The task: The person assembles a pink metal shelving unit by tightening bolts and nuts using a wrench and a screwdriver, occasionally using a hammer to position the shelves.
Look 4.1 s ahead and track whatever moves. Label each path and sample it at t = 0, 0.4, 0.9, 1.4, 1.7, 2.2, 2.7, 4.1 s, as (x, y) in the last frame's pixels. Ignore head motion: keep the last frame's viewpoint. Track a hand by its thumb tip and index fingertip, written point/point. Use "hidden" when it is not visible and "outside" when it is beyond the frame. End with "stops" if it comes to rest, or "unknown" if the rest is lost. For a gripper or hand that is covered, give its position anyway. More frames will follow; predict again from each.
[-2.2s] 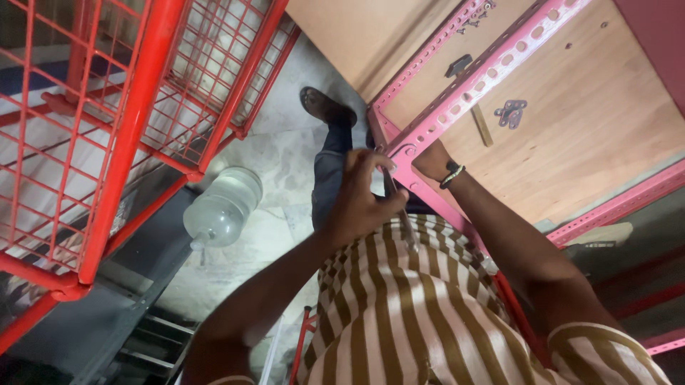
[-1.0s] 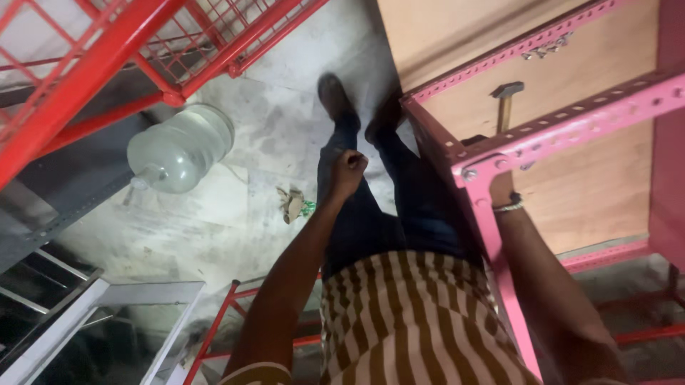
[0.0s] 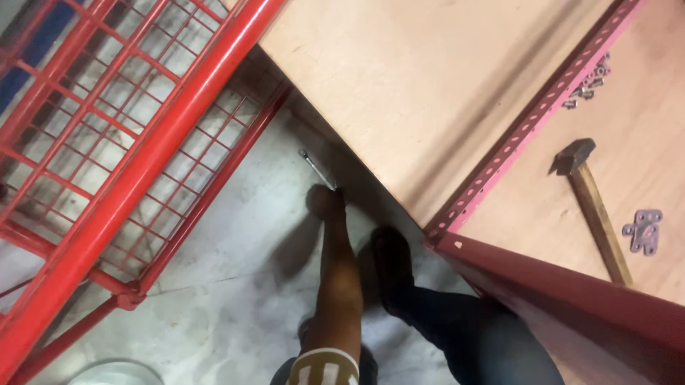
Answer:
silver offset ring wrench: (319, 171) (361, 195) (476, 383) outside (596, 367) (590, 357) (513, 336) (559, 365)
left hand: (337, 186)/(317, 188) (362, 207)/(364, 204) outside outside outside outside/(553, 374) (518, 321)/(537, 287) (553, 374)/outside
right hand: (509, 88)/(513, 68) (481, 107)/(486, 86) (554, 215)/(541, 206) (596, 222)/(573, 194) (583, 221)/(565, 195) (591, 224)/(566, 204) (593, 242)/(564, 223) (572, 235)/(560, 224)

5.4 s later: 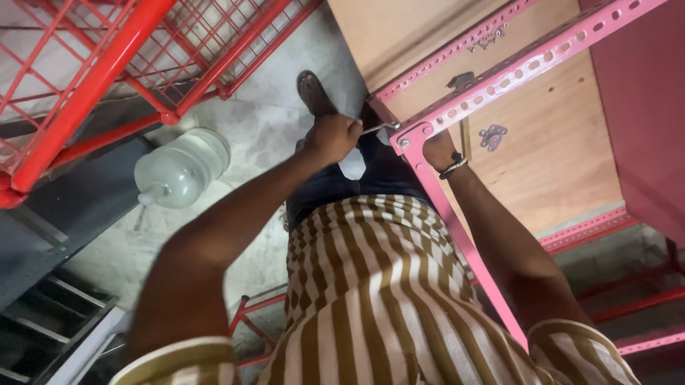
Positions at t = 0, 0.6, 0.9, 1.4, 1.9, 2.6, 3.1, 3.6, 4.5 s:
silver offset ring wrench: (362, 132) (407, 48) (368, 130) (350, 140) (345, 145) (406, 43) (359, 136) (367, 130) (370, 124)
left hand: (360, 122)/(353, 135) (403, 49)/(398, 65) (370, 128)/(359, 148) (372, 121)/(357, 144) (364, 127)/(351, 149) (412, 68)/(410, 67) (361, 135)/(355, 145) (368, 134)/(356, 143) (360, 137)/(355, 142)
right hand: (417, 133)/(415, 127) (410, 132)/(413, 120) (423, 133)/(415, 120) (417, 129)/(414, 119) (409, 133)/(407, 122) (399, 147)/(398, 138) (404, 141)/(404, 127) (409, 139)/(405, 131) (407, 136)/(404, 121)

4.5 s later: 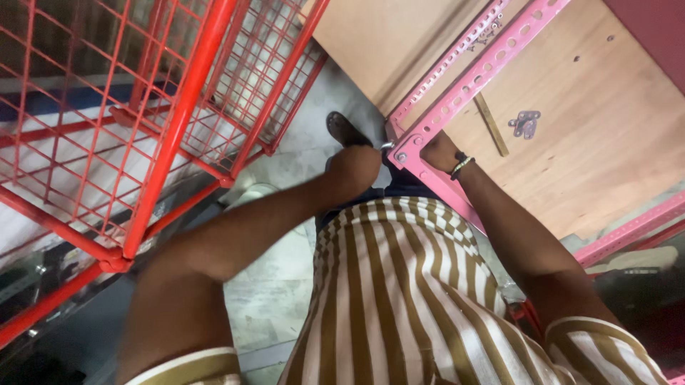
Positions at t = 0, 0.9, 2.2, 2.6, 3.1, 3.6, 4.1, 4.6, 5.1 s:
silver offset ring wrench: (377, 151) (375, 154) (377, 146) (392, 139) (397, 132) (410, 132) (484, 123) (486, 125) (496, 105)
left hand: (370, 165)/(367, 170) (390, 151)/(388, 153) (375, 151)/(383, 137) (393, 136)/(409, 129) (388, 126)/(390, 117) (428, 111)/(434, 117) (408, 175)/(392, 136) (408, 149)/(395, 124) (418, 121)/(410, 94)
right hand: (421, 150)/(415, 137) (419, 150)/(416, 141) (420, 149)/(416, 140) (416, 160)/(415, 153) (413, 163)/(411, 153) (413, 163)/(410, 157) (402, 153)/(398, 144) (459, 127)/(475, 129) (468, 122)/(468, 124)

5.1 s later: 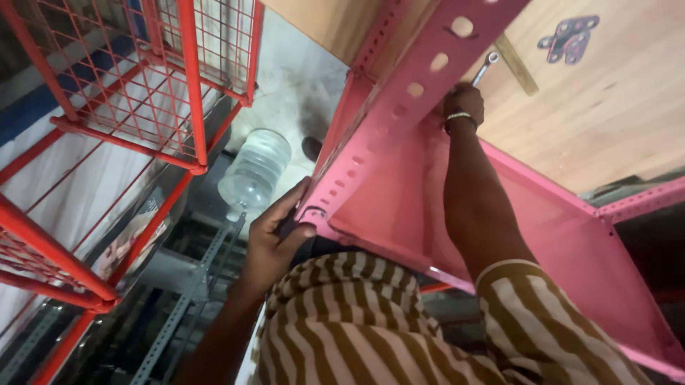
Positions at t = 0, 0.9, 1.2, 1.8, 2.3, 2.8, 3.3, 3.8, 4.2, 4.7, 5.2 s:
silver offset ring wrench: (477, 81) (406, 268) (290, 302) (259, 290) (286, 254) (325, 230) (332, 200) (304, 227) (279, 256) (273, 236) (259, 238)
slim metal spanner: (406, 195) (380, 236) (341, 262) (395, 189) (334, 176) (359, 159) (349, 173) (369, 165) (371, 189) hidden hidden
left hand: (314, 228)/(303, 184) (315, 286)/(289, 258) (307, 275)/(315, 249) (275, 249)/(280, 236) (290, 219)/(285, 214) (282, 229)/(277, 213) (293, 238)/(290, 217) (304, 241)/(292, 225) (311, 239)/(300, 227) (316, 242)/(301, 231) (302, 246)/(284, 232)
right hand: (450, 92)/(451, 93) (384, 227)/(392, 234) (316, 271)/(318, 264) (402, 195)/(391, 185) (349, 174)/(344, 173) (356, 187)/(347, 187) (349, 197)/(343, 198) (344, 206)/(333, 206) (344, 218)/(335, 215) (358, 208)/(353, 211) (365, 187)/(363, 179)

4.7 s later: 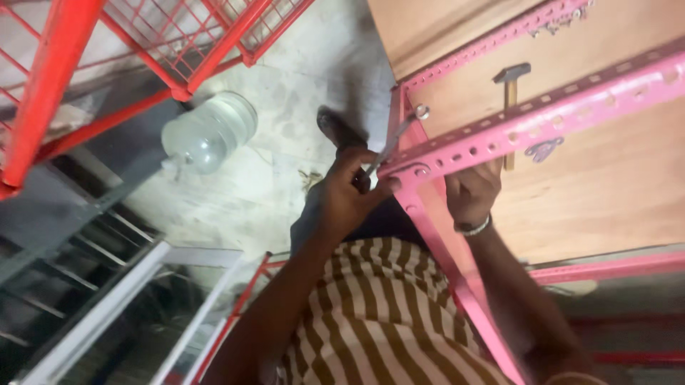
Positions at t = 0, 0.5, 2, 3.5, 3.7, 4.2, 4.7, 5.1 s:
silver offset ring wrench: (392, 144) (388, 137) (392, 132) (391, 153) (387, 161) (390, 180) (398, 179) (406, 174)
left hand: (397, 184)/(379, 165) (386, 180)/(372, 155) (387, 174)/(392, 146) (377, 178)/(385, 177) (371, 185)/(381, 178) (369, 196)/(380, 182) (380, 193)/(383, 195) (389, 188)/(390, 192)
right hand: (447, 168)/(444, 168) (441, 156)/(446, 145) (493, 157)/(495, 153) (484, 168)/(486, 150) (493, 161)/(496, 147) (484, 164)/(498, 145) (486, 162)/(493, 147) (486, 158)/(493, 145)

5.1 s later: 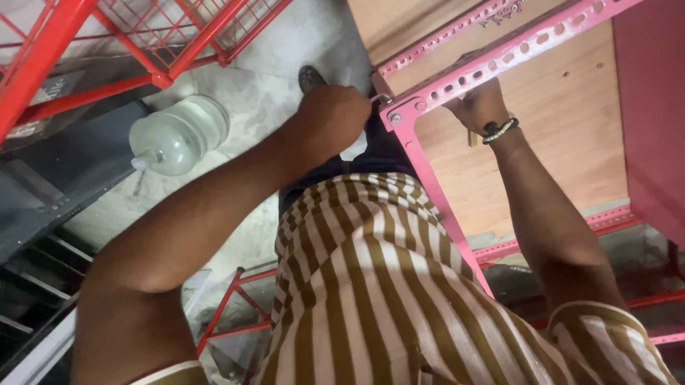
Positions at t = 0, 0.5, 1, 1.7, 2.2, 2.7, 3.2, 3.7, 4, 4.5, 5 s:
silver offset ring wrench: (370, 101) (370, 144) (370, 181) (325, 148) (317, 130) (359, 113) (361, 108) (337, 107) (349, 110) (353, 149) (379, 110)
left hand: (354, 115)/(355, 123) (413, 106)/(406, 107) (355, 182)/(350, 187) (316, 158)/(338, 166) (331, 140)/(334, 135) (354, 116)/(360, 115) (374, 96)/(371, 116) (380, 100)/(373, 105) (385, 103)/(378, 103) (372, 114)/(371, 113) (369, 118)/(369, 116)

